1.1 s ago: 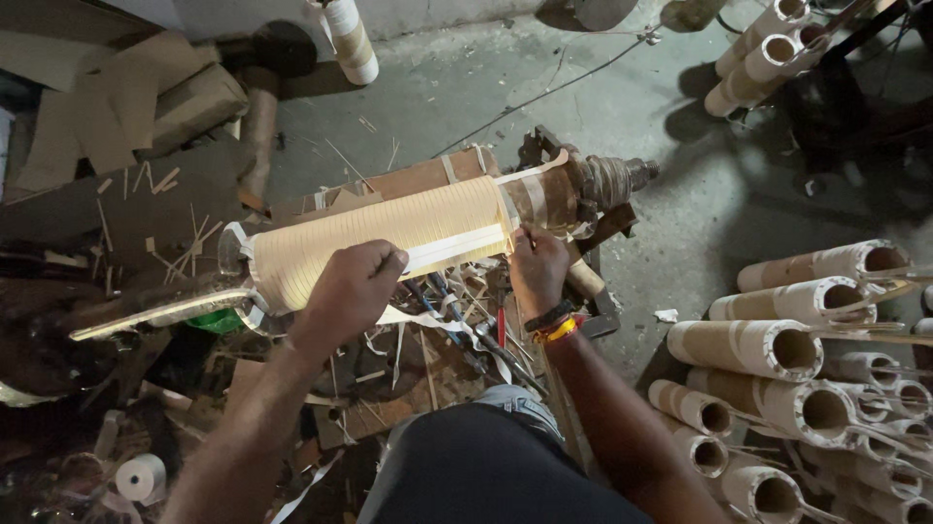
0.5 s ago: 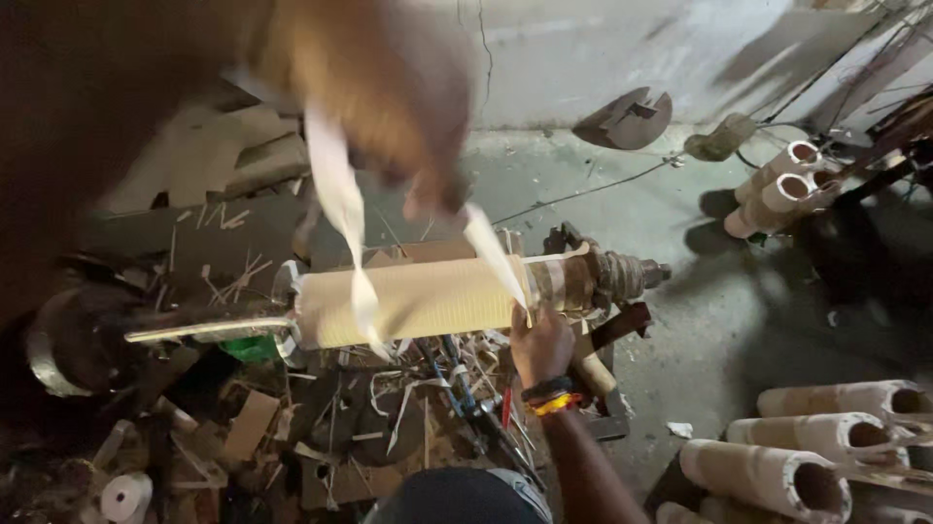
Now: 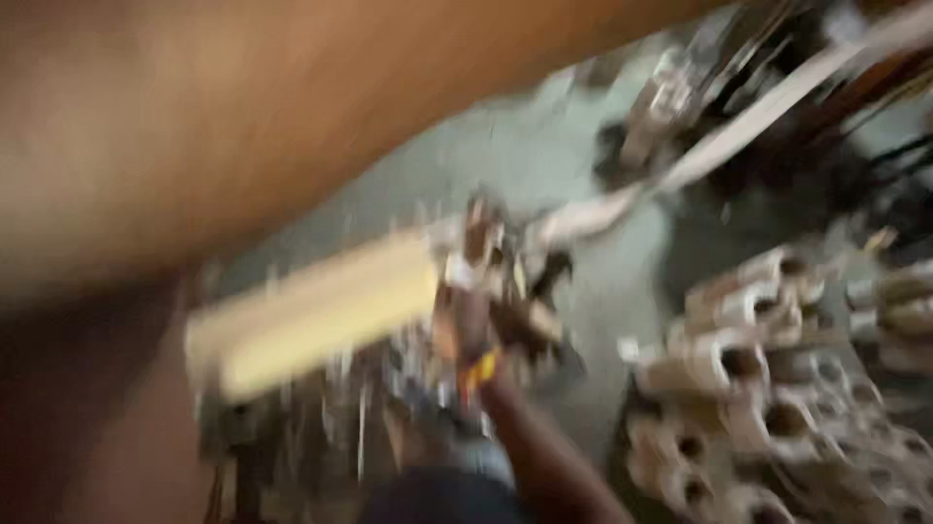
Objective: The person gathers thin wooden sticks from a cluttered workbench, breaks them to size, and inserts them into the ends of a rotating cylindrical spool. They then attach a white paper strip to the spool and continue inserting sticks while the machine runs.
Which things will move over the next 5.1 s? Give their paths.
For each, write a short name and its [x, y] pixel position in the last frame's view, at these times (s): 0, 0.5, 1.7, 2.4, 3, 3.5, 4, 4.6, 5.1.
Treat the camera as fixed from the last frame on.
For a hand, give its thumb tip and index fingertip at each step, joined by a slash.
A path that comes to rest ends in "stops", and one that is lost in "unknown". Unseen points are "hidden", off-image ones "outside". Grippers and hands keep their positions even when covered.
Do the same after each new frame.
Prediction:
white paper strip: [700, 157] [511, 254] [519, 257] [512, 264] [507, 264] [501, 265] [504, 258] [508, 252] [495, 263]
left hand: [585, 101]/[587, 86] [447, 267]/[449, 260] [463, 272]/[470, 250] [463, 269]/[464, 265] [459, 301]/[447, 289] [450, 299]/[434, 287] [457, 294]/[445, 286] [448, 271]/[435, 257] [436, 283]/[434, 285]
right hand: [443, 282]/[453, 299] [462, 261]/[455, 283] [474, 283]/[470, 260] [471, 270]/[465, 281] [476, 269]/[464, 285] [472, 264]/[463, 277] [478, 258]/[468, 269] [485, 250]/[480, 264] [474, 261]/[462, 273]

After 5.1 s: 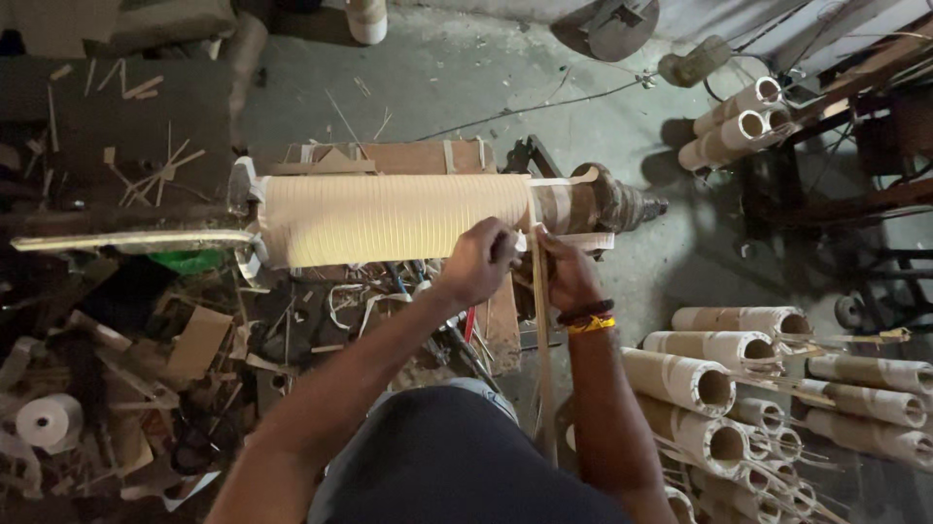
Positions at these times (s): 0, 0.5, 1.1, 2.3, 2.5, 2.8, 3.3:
white paper strip: [574, 242] [446, 283] [430, 318] [424, 339] stops
left hand: [513, 241]/[507, 242] [391, 314]/[381, 322] [316, 402]/[319, 391] [329, 416]/[305, 449] [330, 424]/[319, 438] [343, 432]/[329, 443] [340, 435]/[326, 463]

